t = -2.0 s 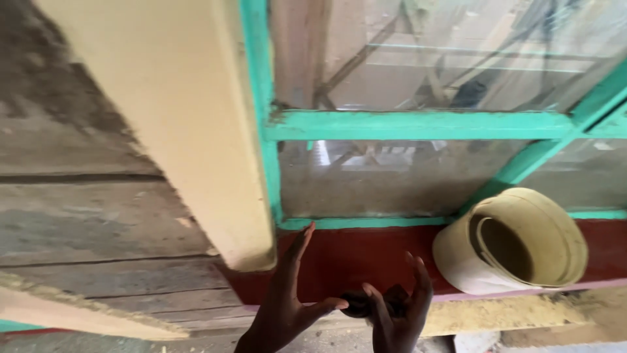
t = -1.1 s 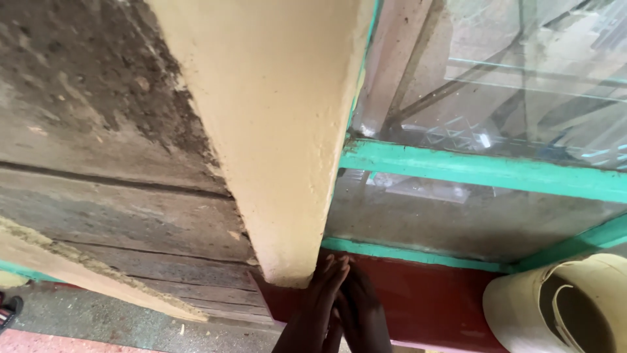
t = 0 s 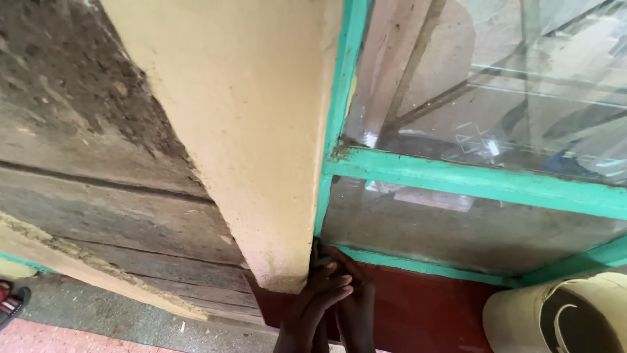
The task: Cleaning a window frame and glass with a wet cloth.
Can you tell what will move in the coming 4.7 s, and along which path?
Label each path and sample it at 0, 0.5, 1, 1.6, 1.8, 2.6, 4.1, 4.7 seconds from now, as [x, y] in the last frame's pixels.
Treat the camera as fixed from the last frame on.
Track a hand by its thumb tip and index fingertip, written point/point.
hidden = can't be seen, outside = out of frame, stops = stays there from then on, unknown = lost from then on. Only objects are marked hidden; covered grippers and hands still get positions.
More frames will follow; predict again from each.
dark brown wet cloth: [319, 255] [326, 233] [318, 257] [333, 218] [331, 199] [328, 241] [326, 253] [352, 253]
left hand: [320, 296]/[325, 273] [329, 315]/[340, 291] [332, 313]/[354, 286] [337, 312]/[348, 271] [334, 305]/[343, 272] [340, 318]/[357, 295] [351, 306]/[353, 278] [349, 316]/[344, 282]
right hand: [334, 273]/[332, 250] [330, 263]/[336, 226] [333, 299]/[329, 281] [343, 257]/[347, 217] [330, 230]/[342, 194] [336, 266]/[336, 245] [332, 263]/[331, 252] [349, 259]/[360, 245]

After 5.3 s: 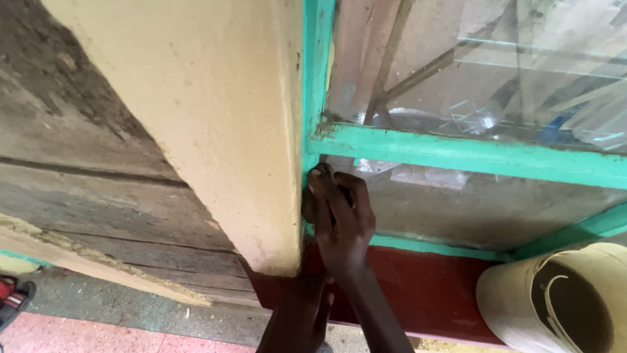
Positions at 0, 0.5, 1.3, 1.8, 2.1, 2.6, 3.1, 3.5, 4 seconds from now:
dark brown wet cloth: [316, 194] [317, 214] [312, 223] [321, 207] [348, 229] [432, 241] [353, 264] [382, 258] [396, 254]
left hand: [325, 291]/[318, 257] [328, 300]/[327, 272] [331, 304]/[333, 285] [340, 310]/[342, 296] [340, 310]/[342, 295] [335, 303]/[337, 285] [334, 300]/[336, 288] [373, 283]/[377, 249] [390, 269]/[395, 224]
right hand: [322, 199]/[318, 177] [319, 227]/[316, 209] [320, 233]/[315, 216] [325, 236]/[318, 204] [343, 257]/[335, 235] [422, 252]/[421, 238] [343, 292]/[332, 261] [382, 277]/[378, 255] [402, 264]/[407, 229]

